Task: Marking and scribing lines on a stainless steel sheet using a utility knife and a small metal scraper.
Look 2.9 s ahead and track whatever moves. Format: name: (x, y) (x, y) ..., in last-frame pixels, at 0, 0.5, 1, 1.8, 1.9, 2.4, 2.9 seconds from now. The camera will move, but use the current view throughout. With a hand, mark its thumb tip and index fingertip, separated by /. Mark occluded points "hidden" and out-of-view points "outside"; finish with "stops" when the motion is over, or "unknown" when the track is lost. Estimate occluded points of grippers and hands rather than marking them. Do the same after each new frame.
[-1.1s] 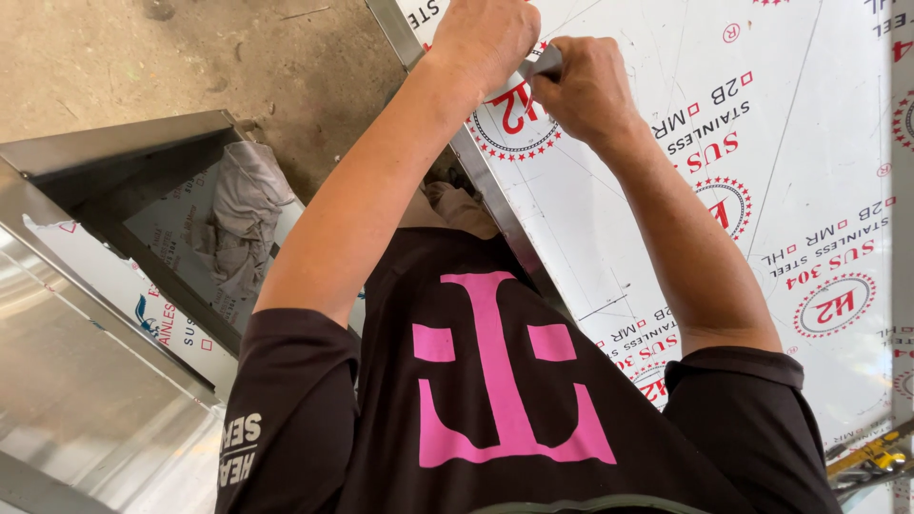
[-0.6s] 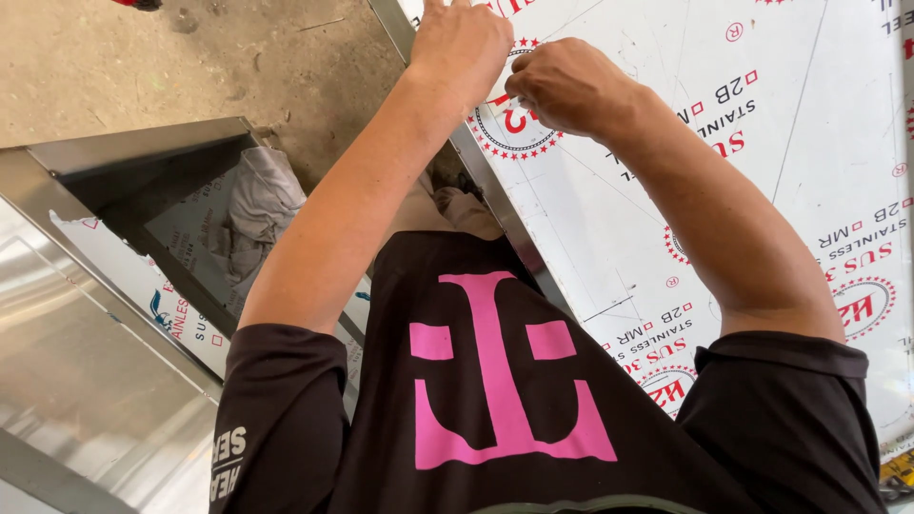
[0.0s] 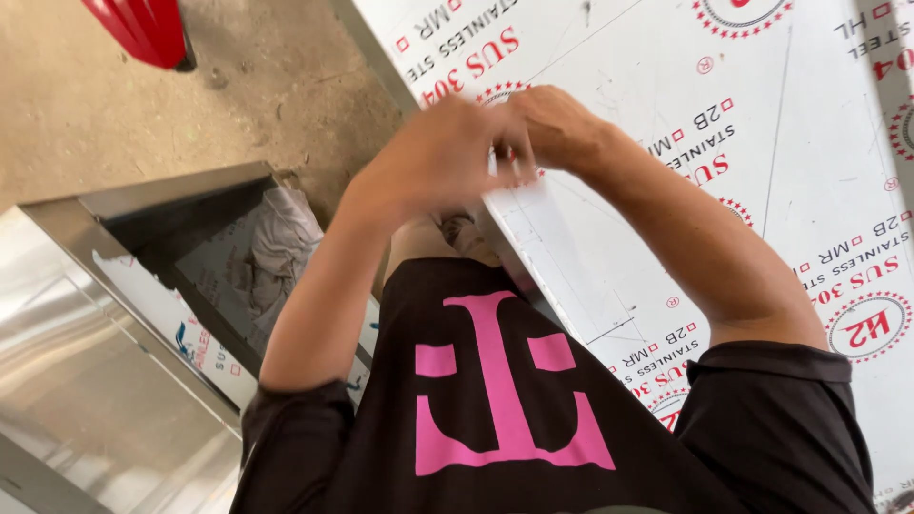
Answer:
left hand: (501, 192)/(509, 175) outside/(432, 506) outside/(466, 2) (466, 130)/(468, 131) (467, 130)/(469, 136) (486, 145)/(476, 137) (482, 97)/(480, 112)
right hand: (521, 129)/(504, 141) (516, 138)/(507, 149) (515, 136)/(510, 148) (520, 129)/(494, 140) (523, 130)/(507, 139) (517, 125)/(512, 137) (516, 118)/(524, 127)

